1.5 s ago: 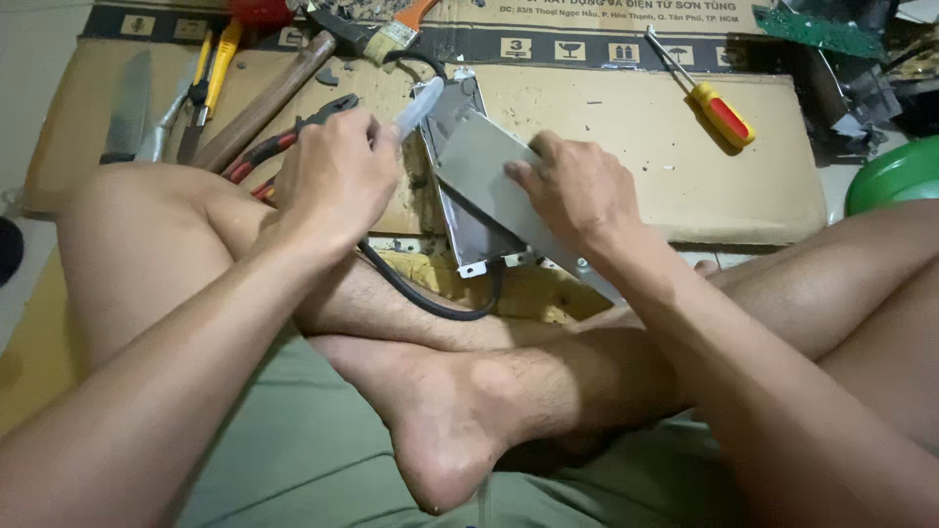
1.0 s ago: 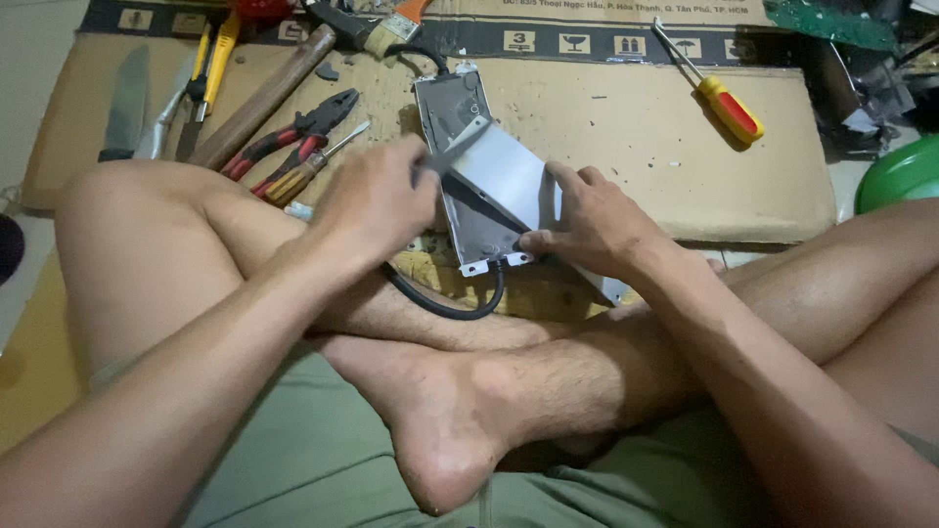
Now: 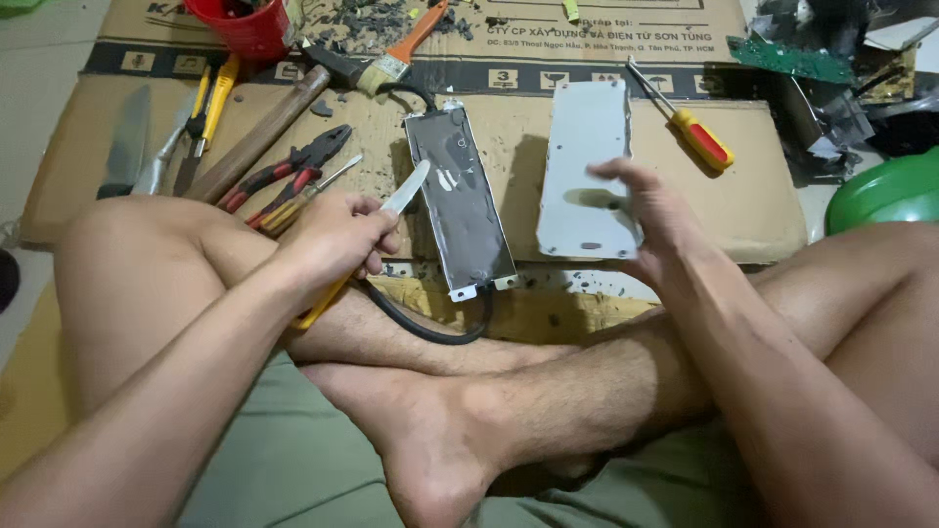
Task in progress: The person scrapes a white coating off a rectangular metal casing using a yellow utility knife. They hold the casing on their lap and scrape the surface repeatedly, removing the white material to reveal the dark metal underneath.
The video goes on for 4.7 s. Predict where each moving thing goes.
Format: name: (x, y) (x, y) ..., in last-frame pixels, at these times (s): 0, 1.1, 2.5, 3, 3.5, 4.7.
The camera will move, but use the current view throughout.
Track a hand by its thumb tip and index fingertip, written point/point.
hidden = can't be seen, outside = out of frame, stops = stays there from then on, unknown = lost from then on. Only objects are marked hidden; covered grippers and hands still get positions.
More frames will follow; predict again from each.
yellow-handled knife: (367, 238) (383, 227) (349, 231) (347, 233) (351, 237) (433, 188)
rectangular metal casing with cables: (458, 201) (458, 201) (462, 181) (536, 160) (534, 157) (528, 210)
flat grey metal cover plate: (588, 170) (814, 57) hidden hidden hidden hidden
left hand: (395, 216)/(387, 221) (399, 212)/(401, 241) (358, 194)/(364, 189) (362, 195)/(366, 193) (365, 196)/(370, 196) (472, 185)/(481, 197)
right hand: (607, 168)/(608, 173) (823, 99)/(807, 98) (457, 263)/(512, 193) (597, 199)/(602, 126) (507, 201)/(522, 120) (589, 240)/(616, 195)

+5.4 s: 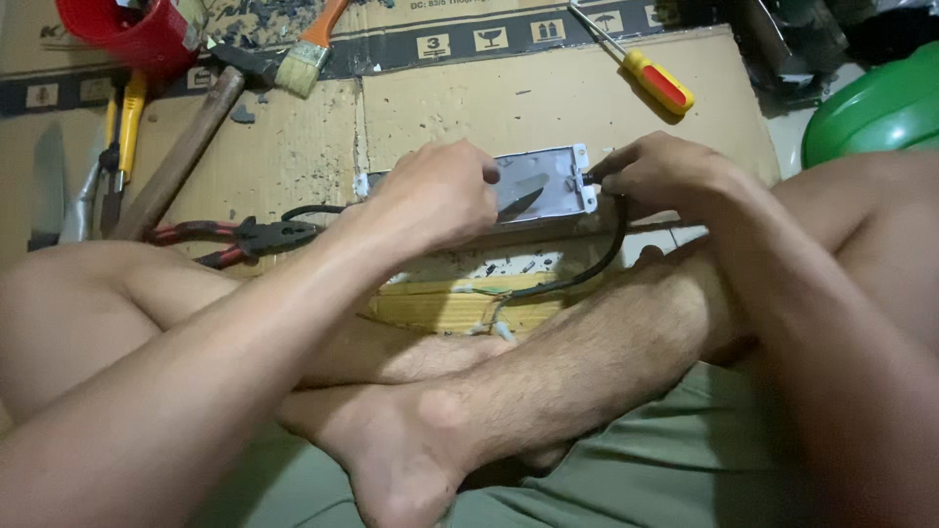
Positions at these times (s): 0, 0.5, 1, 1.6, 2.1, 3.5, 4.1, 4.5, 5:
yellow-handled knife: (477, 214) (420, 218) (419, 226) (466, 242) (498, 242) (301, 245) (204, 249) (245, 261) (264, 224)
rectangular metal casing with cables: (499, 188) (421, 193) (427, 193) (436, 192) stops
left hand: (505, 207)/(494, 214) (490, 202)/(481, 208) (479, 208)/(483, 214) (468, 237)/(482, 227) (469, 260)/(476, 274) (289, 268)/(308, 249) (257, 244)/(269, 255) (305, 248)/(316, 252) (261, 227)/(280, 232)
right hand: (599, 191)/(592, 182) (547, 214)/(530, 210) (539, 206)/(539, 204) (532, 203)/(541, 211) (538, 198)/(549, 197) (515, 187)/(543, 141) (444, 241)/(474, 166) (438, 244)/(476, 173) (440, 246)/(475, 175)

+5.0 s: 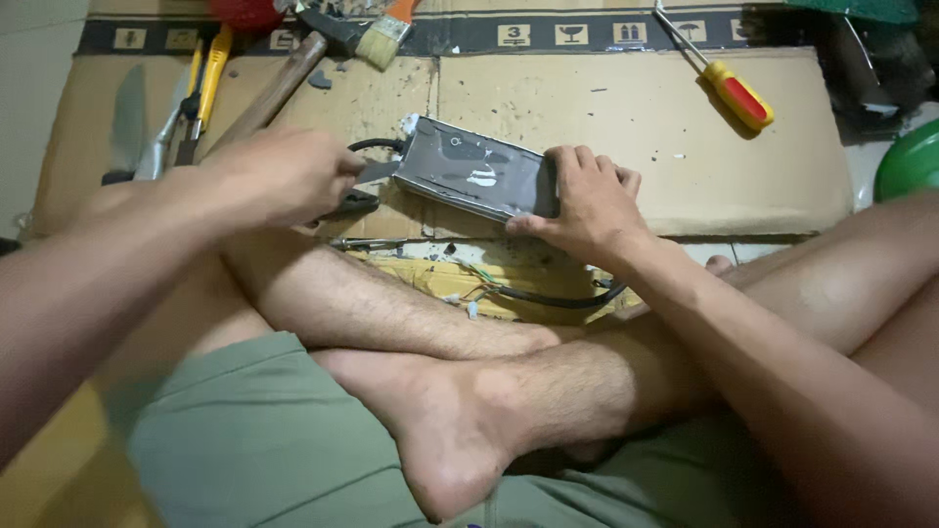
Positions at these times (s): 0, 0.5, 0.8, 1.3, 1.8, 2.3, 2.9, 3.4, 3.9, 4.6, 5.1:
yellow-handled knife: (352, 176) (309, 167) (352, 184) (297, 183) (368, 169) (313, 152) (325, 171) (374, 162) (371, 208) (322, 241) (368, 203)
rectangular metal casing with cables: (505, 179) (504, 179) (504, 179) (505, 181) (504, 180) (506, 180) (508, 179) (508, 181) (527, 180) stops
left hand: (352, 178)/(362, 187) (361, 179)/(355, 186) (346, 187)/(375, 173) (336, 181)/(338, 188) (348, 199)/(341, 201) (367, 175)/(361, 180) (397, 176)/(388, 189) (360, 179)/(358, 186) (367, 239)/(355, 240) (401, 221)/(400, 226) (367, 201)/(392, 190)
right hand: (506, 226)/(548, 162) (504, 229)/(548, 162) (507, 221)/(549, 162) (508, 230)/(549, 163) (504, 225)/(548, 163) (503, 227)/(549, 170) (508, 227)/(548, 165) (508, 229)/(548, 167) (512, 224)/(544, 148) (472, 215)/(509, 144) (472, 217)/(511, 146)

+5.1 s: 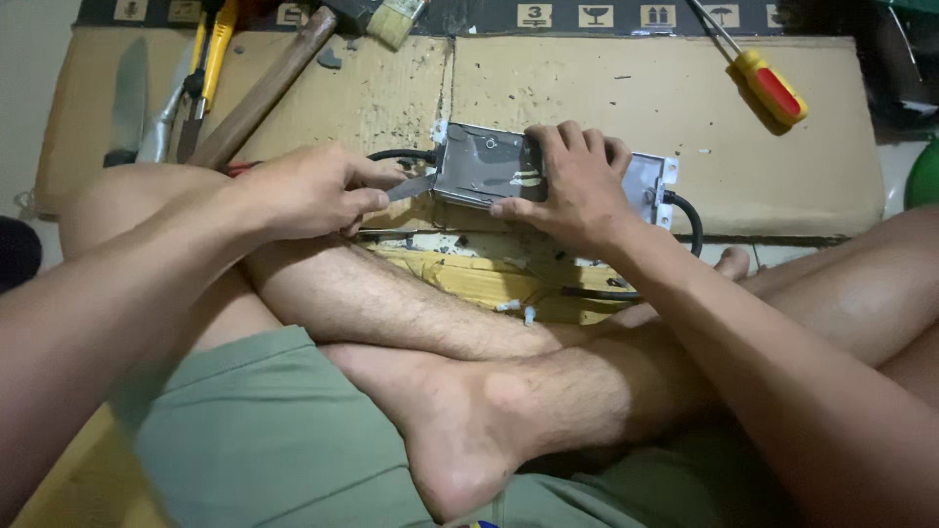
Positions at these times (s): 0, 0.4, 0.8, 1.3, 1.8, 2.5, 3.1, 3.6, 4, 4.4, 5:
yellow-handled knife: (381, 197) (419, 176) (417, 171) (407, 172) (398, 173) (347, 186) (351, 184) (355, 182) (358, 181) (353, 183) (347, 187)
left hand: (381, 195)/(406, 182) (386, 196)/(387, 213) (382, 194)/(387, 214) (417, 195)/(410, 205) (396, 173)/(403, 183) (407, 194)/(405, 204) (422, 189)/(421, 193) (437, 195)/(434, 202) (405, 174)/(403, 183) (427, 190)/(424, 198) (415, 169)/(401, 200)

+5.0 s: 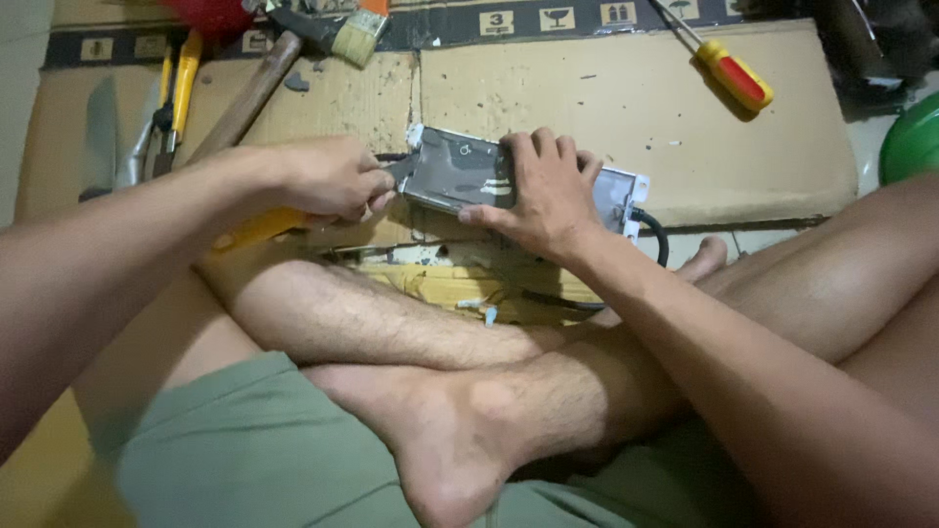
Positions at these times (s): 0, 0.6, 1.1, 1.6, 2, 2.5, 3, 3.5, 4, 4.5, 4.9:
yellow-handled knife: (315, 208) (311, 219) (345, 249) (336, 266) (336, 266) (333, 260) (334, 265) (338, 257) (319, 244) (347, 259) (364, 241)
rectangular metal casing with cables: (521, 180) (519, 179) (515, 201) stops
left hand: (383, 184)/(372, 217) (384, 178)/(373, 222) (382, 239)/(374, 252) (373, 214)/(371, 225) (378, 216)/(376, 233) (363, 222)/(360, 242) (379, 244)/(373, 247) (391, 235)/(383, 237) (387, 208)/(365, 244) (393, 239)/(386, 234) (379, 259)/(377, 230)
right hand: (458, 218)/(505, 148) (464, 216)/(505, 148) (463, 247)/(494, 168) stops

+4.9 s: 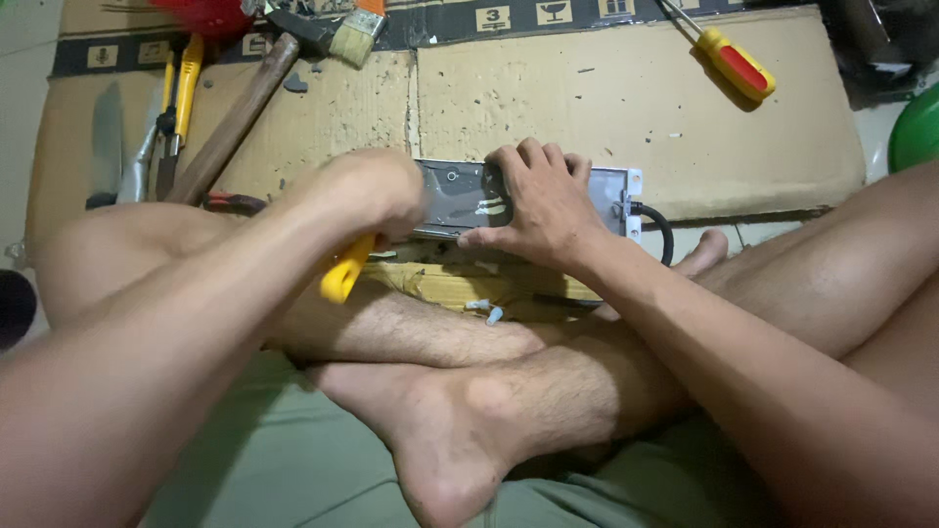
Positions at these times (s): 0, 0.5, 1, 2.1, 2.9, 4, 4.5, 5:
yellow-handled knife: (364, 241) (370, 268) (317, 224) (327, 210) (295, 255) (358, 172) (373, 244) (425, 278)
rectangular metal casing with cables: (515, 201) (516, 199) (515, 200) (514, 198) (514, 199) (534, 124) (522, 77) (525, 86)
left hand: (379, 258)/(377, 229) (397, 257)/(400, 228) (389, 191)/(380, 226) (395, 194)/(385, 220) (379, 210)/(371, 246) (389, 209)/(371, 187) (425, 219)/(410, 202) (485, 260)/(467, 256)
right hand: (461, 243)/(490, 167) (460, 242)/(491, 164) (461, 242)/(492, 165) (461, 242)/(492, 167) (485, 254)/(484, 167) (514, 157)/(571, 151) (522, 101)/(563, 107) (518, 110)/(551, 143)

